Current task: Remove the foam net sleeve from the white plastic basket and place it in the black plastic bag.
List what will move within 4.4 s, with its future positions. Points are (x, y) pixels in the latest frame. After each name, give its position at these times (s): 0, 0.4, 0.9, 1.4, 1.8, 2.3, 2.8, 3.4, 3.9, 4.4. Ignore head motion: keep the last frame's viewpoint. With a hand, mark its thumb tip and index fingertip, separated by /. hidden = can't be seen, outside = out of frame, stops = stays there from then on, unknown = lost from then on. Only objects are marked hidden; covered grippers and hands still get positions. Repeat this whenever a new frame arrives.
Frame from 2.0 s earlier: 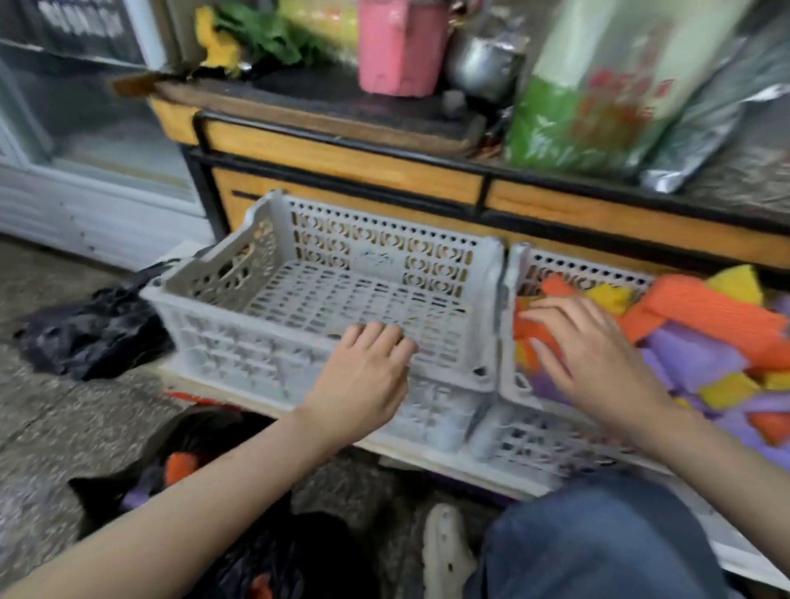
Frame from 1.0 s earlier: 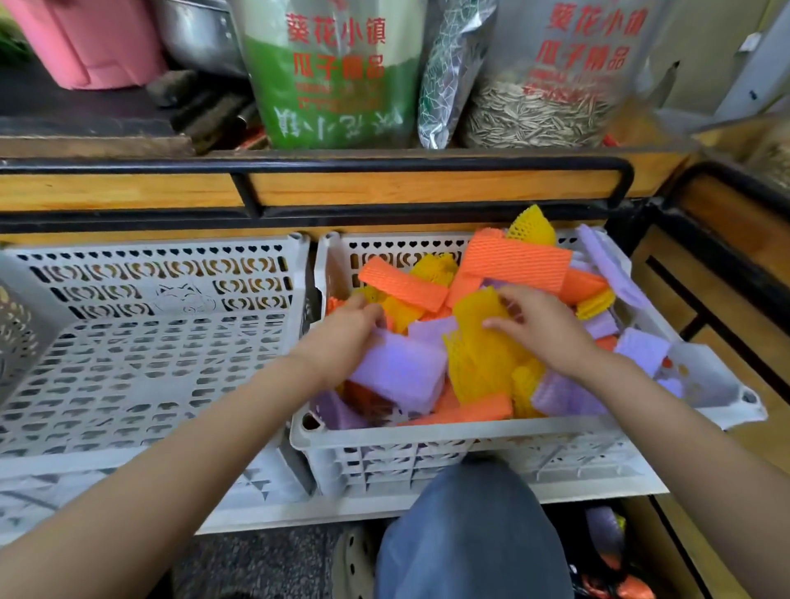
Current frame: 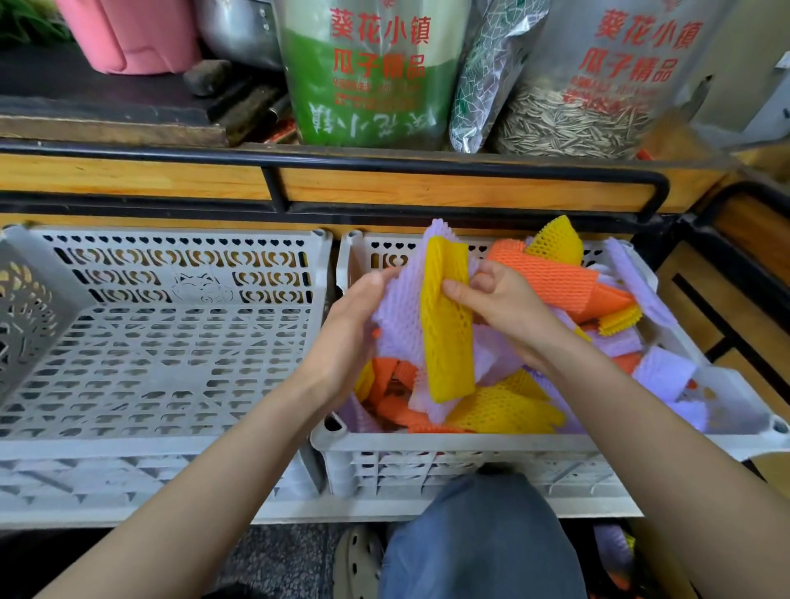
bunch of purple and yellow foam net sleeves: (430, 315) (448, 299) (438, 349) (348, 300) (331, 319) (327, 312) (287, 307) (90, 339) hidden outside
left hand: (391, 280)/(412, 274) (443, 355)/(416, 301) (389, 255)/(405, 266) (370, 305)/(353, 280) (358, 324)/(345, 298) (346, 317)/(330, 293) (316, 317)/(297, 293) (230, 313)/(186, 300) outside outside
right hand: (440, 289)/(444, 274) (456, 275)/(461, 260) (437, 319)/(428, 281) (452, 331)/(465, 288) (499, 408)/(491, 350) (465, 319)/(460, 300) (471, 395)/(475, 379) (383, 267)/(408, 229) outside outside

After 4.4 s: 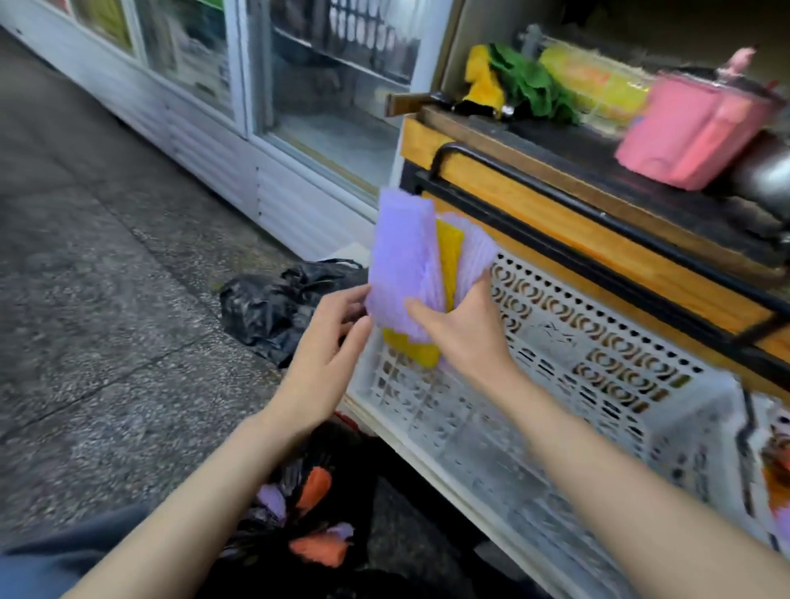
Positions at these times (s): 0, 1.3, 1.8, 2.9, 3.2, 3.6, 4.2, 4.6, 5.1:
black plastic bag: (281, 309) (505, 193) (647, 335) (503, 413) (523, 411) (615, 371) (738, 416) (592, 398) (495, 330)
bunch of purple and yellow foam net sleeves: (423, 272) (723, 268) outside (616, 362) (626, 367) (776, 327) outside (656, 403) (652, 454)
left hand: (377, 319)/(374, 292) (534, 168)/(532, 173) (668, 421)/(653, 405) (528, 311)/(508, 316) (567, 296)/(551, 299) (716, 214)/(706, 215) outside (714, 287)/(705, 266) (592, 396)/(550, 381)
right hand: (408, 299)/(462, 264) (707, 290)/(786, 275) outside (614, 373)/(647, 359) (625, 377)/(657, 367) (757, 349)/outside outside (660, 436)/(686, 360) (680, 500)/(697, 413)

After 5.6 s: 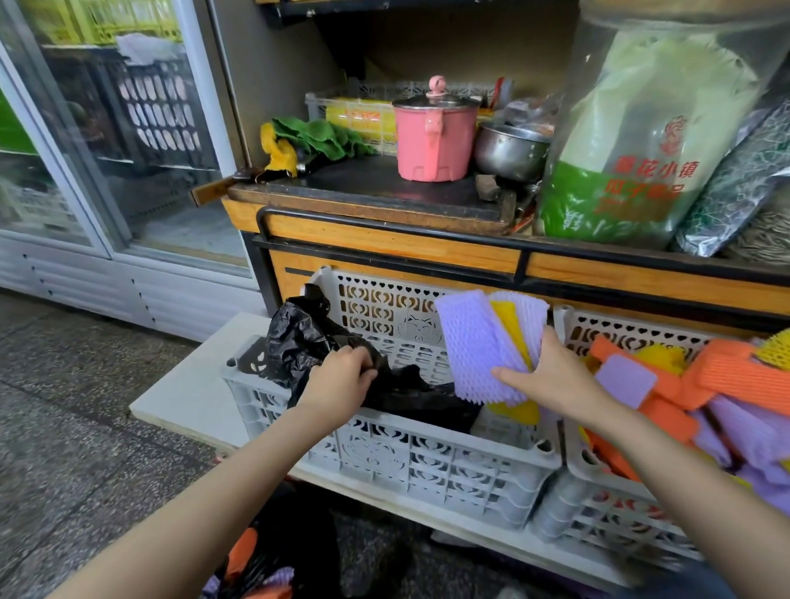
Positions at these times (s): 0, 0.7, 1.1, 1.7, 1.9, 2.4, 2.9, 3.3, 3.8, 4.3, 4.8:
black plastic bag: (364, 377) (411, 381) (342, 352) (403, 311) (392, 324) (318, 368) (352, 380) (350, 368) (358, 368) (351, 363) (366, 351)
bunch of purple and yellow foam net sleeves: (494, 348) (503, 272) (425, 318) (531, 156) (470, 201) (371, 262) (360, 248) (384, 233) (373, 315) (392, 376) (392, 376)
left hand: (375, 361)/(368, 367) (347, 307)/(339, 321) (295, 275)/(297, 295) (389, 228)/(399, 231) (329, 247)/(337, 256) (211, 275)/(216, 283) (241, 284)/(247, 298) (251, 287)/(252, 304) (260, 283)/(265, 308) (259, 285)/(268, 296) (273, 287)/(280, 304)
right hand: (490, 369)/(524, 337) (482, 301)/(513, 268) (420, 330)/(454, 299) (495, 201)/(529, 179) (443, 241)/(466, 220) (340, 310)/(358, 287) (342, 297)/(348, 272) (362, 268)/(379, 244) (389, 331)/(390, 292) (431, 349)/(462, 298) (460, 392)/(461, 399)

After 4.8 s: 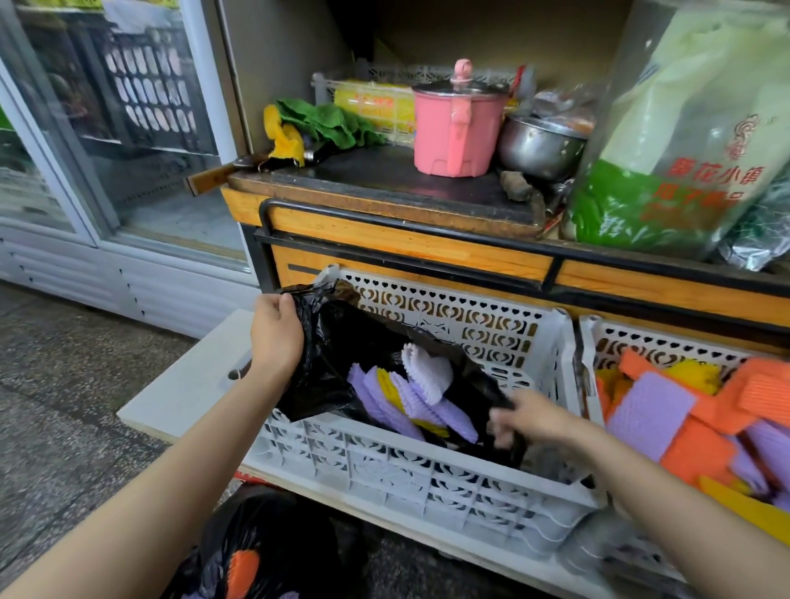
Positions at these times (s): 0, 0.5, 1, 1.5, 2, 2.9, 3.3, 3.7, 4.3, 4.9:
black plastic bag: (383, 364) (465, 367) (475, 381) (475, 381) (475, 381) (475, 381) (475, 381) (475, 381) (412, 398) (423, 369)
bunch of purple and yellow foam net sleeves: (411, 395) (495, 349) (464, 391) stops
bunch of orange, purple and yellow foam net sleeves: (765, 393) (765, 393) (765, 393) (765, 393) (767, 418) (775, 354) (719, 266) (485, 329) (452, 368) (406, 348)
left hand: (283, 293)/(290, 312) (339, 274)/(337, 283) (442, 306)/(436, 277) (691, 403)/(675, 372) (657, 411)/(638, 395) outside/(741, 329) (719, 303)/(679, 239) (472, 347)/(470, 341) (374, 355)/(369, 349) (313, 299)/(325, 294)
right hand: (486, 413)/(489, 421) (571, 239)/(569, 245) (619, 318)/(617, 292) outside (787, 427)/outside (788, 373)/outside (736, 309)/(749, 272) (492, 344)/(513, 324) (458, 374)/(473, 341) (405, 363)/(416, 330)

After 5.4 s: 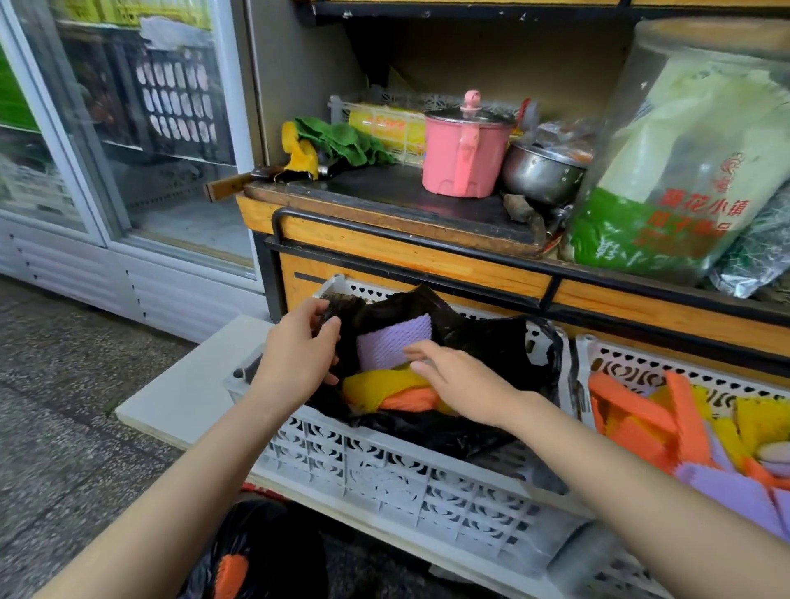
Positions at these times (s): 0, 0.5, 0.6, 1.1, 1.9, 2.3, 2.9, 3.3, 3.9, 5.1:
black plastic bag: (420, 371) (379, 376) stops
bunch of orange, purple and yellow foam net sleeves: (393, 373) (365, 373) stops
bunch of yellow, orange and purple foam net sleeves: hidden (740, 428) (740, 428) (730, 450) (785, 423) (739, 417) (708, 428) (744, 423) (690, 407) (685, 410)
left hand: (333, 314)/(336, 304) (598, 399)/(590, 386) (643, 421)/(633, 410) (700, 434)/(660, 403) (736, 421)/(712, 415) (694, 423)/(681, 407) (673, 431)/(651, 415) (739, 435)/(690, 408) (659, 409)/(632, 401) (677, 409)/(635, 390)
right hand: (410, 362)/(401, 347) (695, 434)/(689, 410) (723, 463)/(727, 436) (712, 507)/(694, 465) (747, 427)/(749, 422) (721, 553)/(709, 525) (779, 481)/outside (734, 465)/(708, 440) (763, 575)/(745, 540) (725, 461)/(740, 439)

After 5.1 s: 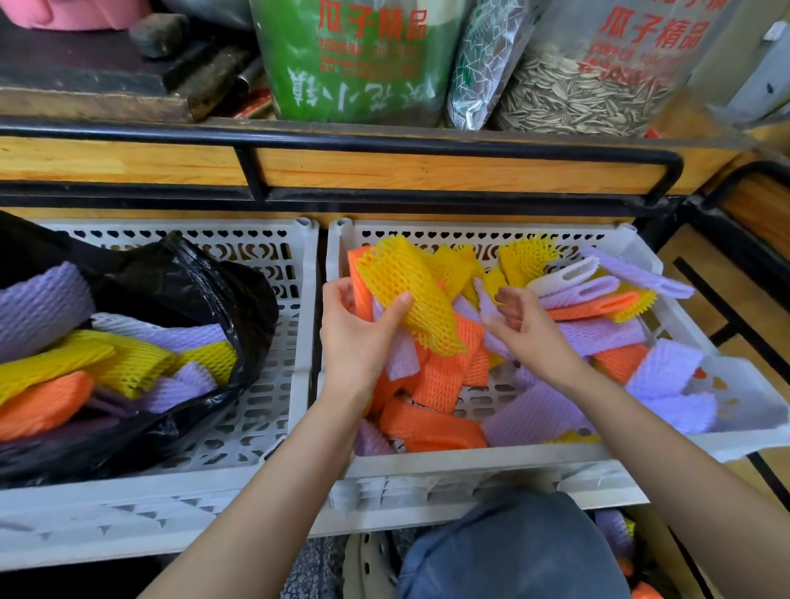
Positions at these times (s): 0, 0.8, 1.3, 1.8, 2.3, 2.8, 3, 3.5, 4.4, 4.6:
bunch of yellow, orange and purple foam net sleeves: (401, 296) (399, 295) (350, 218) outside (102, 359) (124, 378) stops
bunch of orange, purple and white foam net sleeves: (580, 290) (580, 290) (580, 290) (580, 290) (580, 290) (580, 290) (580, 290) (563, 294) (500, 233) (451, 207)
left hand: (407, 293)/(367, 282) (393, 286)/(356, 279) (329, 218)/(290, 200) outside (102, 354)/(99, 293) (116, 298)/(131, 267) (330, 296)/(336, 264) (434, 309)/(431, 267) (436, 214)/(443, 231) (403, 198)/(405, 197)
right hand: (476, 324)/(494, 294) (483, 333)/(501, 307) (402, 262)/(441, 232) outside (169, 338)/(160, 301) (253, 365)/(242, 326) (445, 330)/(440, 290) (585, 319)/(584, 251) (521, 259)/(553, 205) (457, 274)/(482, 198)

